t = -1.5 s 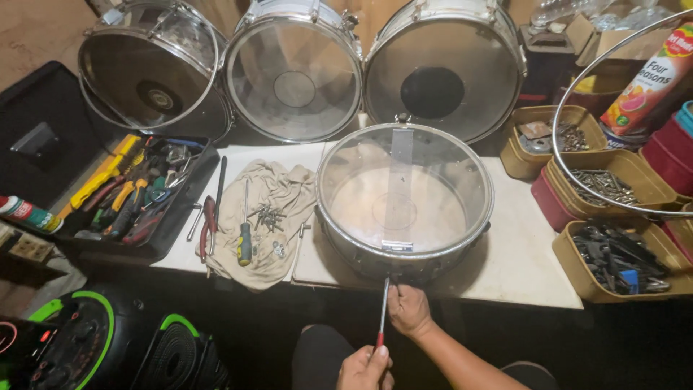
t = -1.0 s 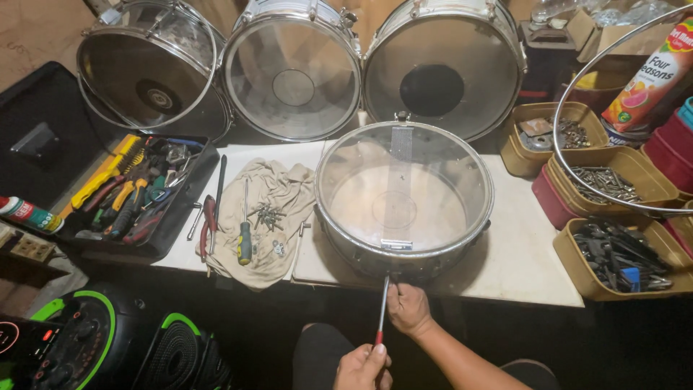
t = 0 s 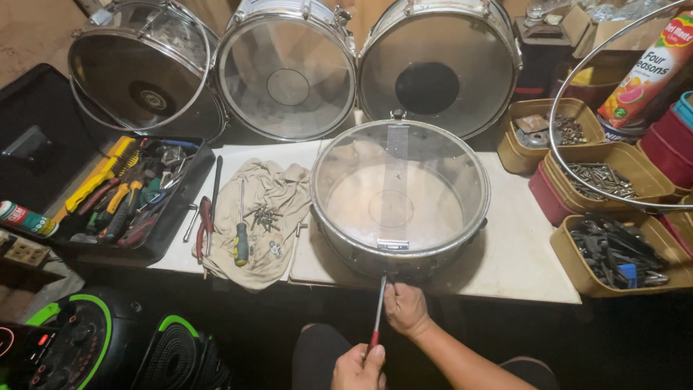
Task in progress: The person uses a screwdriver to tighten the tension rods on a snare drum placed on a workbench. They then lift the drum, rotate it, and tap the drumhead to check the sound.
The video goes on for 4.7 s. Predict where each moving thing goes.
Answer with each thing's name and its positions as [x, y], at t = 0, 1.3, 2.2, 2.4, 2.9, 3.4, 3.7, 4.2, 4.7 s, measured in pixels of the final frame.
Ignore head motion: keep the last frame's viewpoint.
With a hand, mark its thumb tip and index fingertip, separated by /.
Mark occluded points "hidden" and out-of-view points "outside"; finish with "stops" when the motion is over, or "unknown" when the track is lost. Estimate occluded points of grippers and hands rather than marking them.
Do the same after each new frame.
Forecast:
snare drum with clear head and olive-gold metal shell: [400, 198] [400, 198] [400, 198] [400, 198] [400, 198] [400, 198] [400, 198] [403, 199] [446, 204]
red-handled screwdriver: [376, 327] [380, 327] [377, 326] [378, 326] [379, 327] [294, 331] [293, 219] [319, 201] [340, 234]
left hand: [380, 347]/[381, 367] [384, 345]/[387, 368] [377, 342]/[384, 362] [376, 343]/[383, 364] [379, 343]/[387, 365] [309, 333]/[310, 342] [310, 231]/[303, 226] [332, 214]/[327, 227] [356, 246]/[352, 239]
right hand: [387, 285]/[396, 301] [389, 284]/[398, 299] [387, 285]/[396, 300] [387, 285]/[396, 300] [388, 284]/[396, 300] [434, 299]/[437, 295] [454, 249]/[470, 233] [455, 237]/[472, 219] [504, 254]/[532, 240]

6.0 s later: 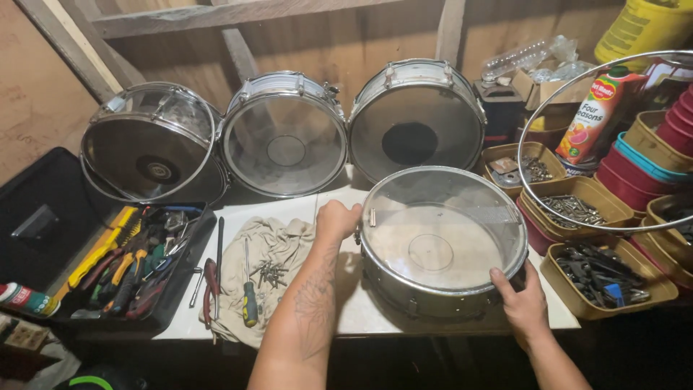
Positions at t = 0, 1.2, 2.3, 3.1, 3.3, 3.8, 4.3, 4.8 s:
snare drum with clear head and olive-gold metal shell: [443, 239] [427, 242] [415, 242] stops
left hand: [357, 205]/[342, 216] [334, 207]/[330, 226] [322, 208]/[322, 225] [317, 212]/[330, 230] [316, 213]/[330, 230] [321, 216]/[337, 228] [320, 220]/[336, 226] [317, 222]/[330, 229]
right hand: [496, 271]/[512, 254] [485, 278]/[515, 267] [506, 234]/[514, 223] stops

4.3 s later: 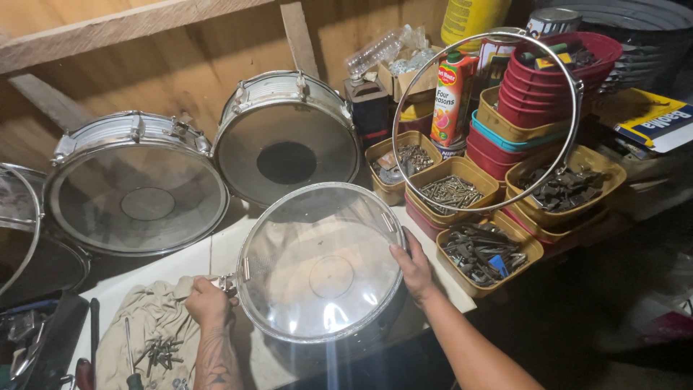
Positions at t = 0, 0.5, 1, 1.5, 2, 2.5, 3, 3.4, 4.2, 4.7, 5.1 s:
left hand: [199, 282]/[221, 282] [196, 284]/[217, 286] [195, 284]/[220, 288] [205, 280]/[220, 286] [207, 284]/[218, 288] [210, 284]/[223, 287] [218, 282]/[226, 283] [236, 280]/[240, 280] [235, 296]/[239, 296] [234, 304]/[237, 302] [244, 326]/[237, 309]

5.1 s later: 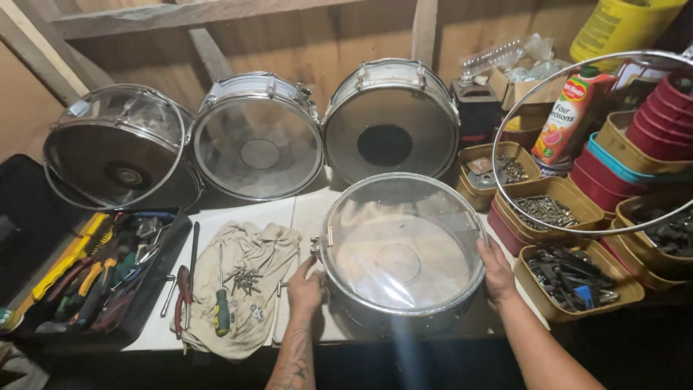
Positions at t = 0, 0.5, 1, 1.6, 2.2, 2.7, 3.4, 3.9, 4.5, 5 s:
left hand: [323, 275]/[319, 260] [307, 245]/[300, 246] [319, 255]/[309, 247] [323, 256]/[318, 255] [322, 259]/[318, 259] [368, 294]/[337, 263] [372, 297]/[333, 260] [391, 300]/[361, 299] [389, 299]/[353, 304] [359, 297]/[352, 296]
right hand: [479, 237]/[482, 230] [496, 244]/[493, 239] [486, 244]/[476, 242] [493, 232]/[477, 232] [492, 234]/[475, 235] [478, 263]/[474, 239] [477, 272]/[495, 264] [450, 299]/[455, 317] [442, 301]/[461, 318] [448, 303]/[463, 316]

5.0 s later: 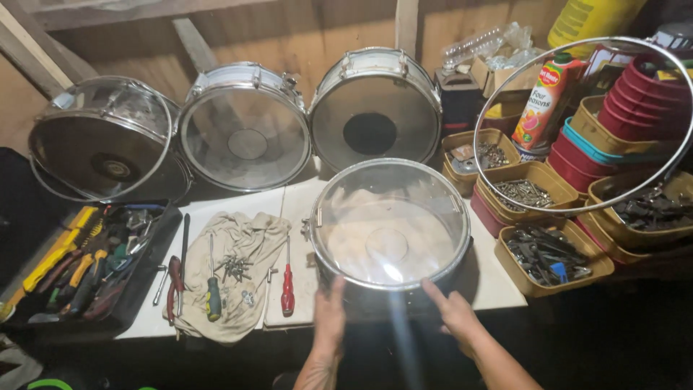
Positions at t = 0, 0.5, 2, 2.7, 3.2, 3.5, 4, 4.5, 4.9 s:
snare drum with clear head and olive-gold metal shell: [390, 234] [390, 238] [397, 272] [394, 276] [400, 269] [410, 259] [426, 260] [416, 260] [404, 257]
left hand: [340, 277]/[334, 278] [334, 287]/[336, 285] [391, 257]/[389, 231] [369, 299]/[367, 274] [316, 330]/[310, 318] [318, 318]/[313, 304] [337, 323]/[331, 299] [308, 279]/[305, 271] [326, 333]/[324, 322]
right hand: [426, 280]/[442, 295] [442, 316]/[450, 320] [458, 373]/[481, 380] [454, 378]/[477, 383] [445, 364]/[474, 374] [473, 310]/[483, 318] [511, 292]/[513, 299] [496, 288]/[506, 299] [459, 319]/[471, 319]

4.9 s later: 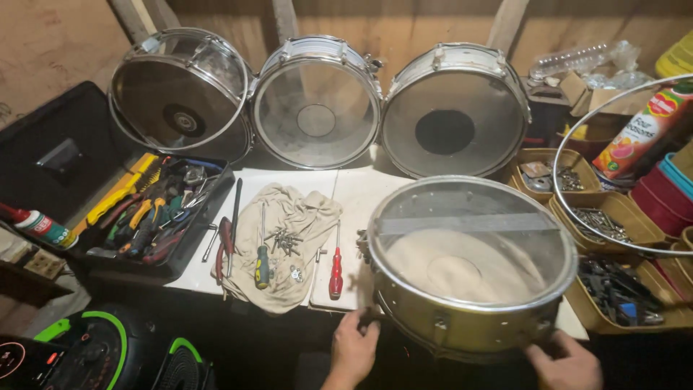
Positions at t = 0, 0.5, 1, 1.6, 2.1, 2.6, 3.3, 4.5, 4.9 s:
snare drum with clear head and olive-gold metal shell: [469, 263] [468, 261] [468, 263] [470, 261] [474, 261] [470, 261] [471, 258] [452, 249] [446, 242]
left hand: [375, 323]/[372, 311] [369, 318]/[363, 307] [378, 303]/[373, 297] [397, 269]/[386, 289] [406, 282]/[400, 298] [419, 299]/[408, 310] [423, 297]/[387, 279] [382, 233]/[358, 235] [434, 293]/[384, 271]
right hand: [521, 338]/[532, 341] [508, 340]/[525, 367] [505, 349]/[524, 362] [503, 352]/[517, 352] [574, 274]/[575, 271] [554, 271]/[553, 271] [555, 287]/[551, 286] [539, 276]/[542, 266] [504, 302]/[511, 295]

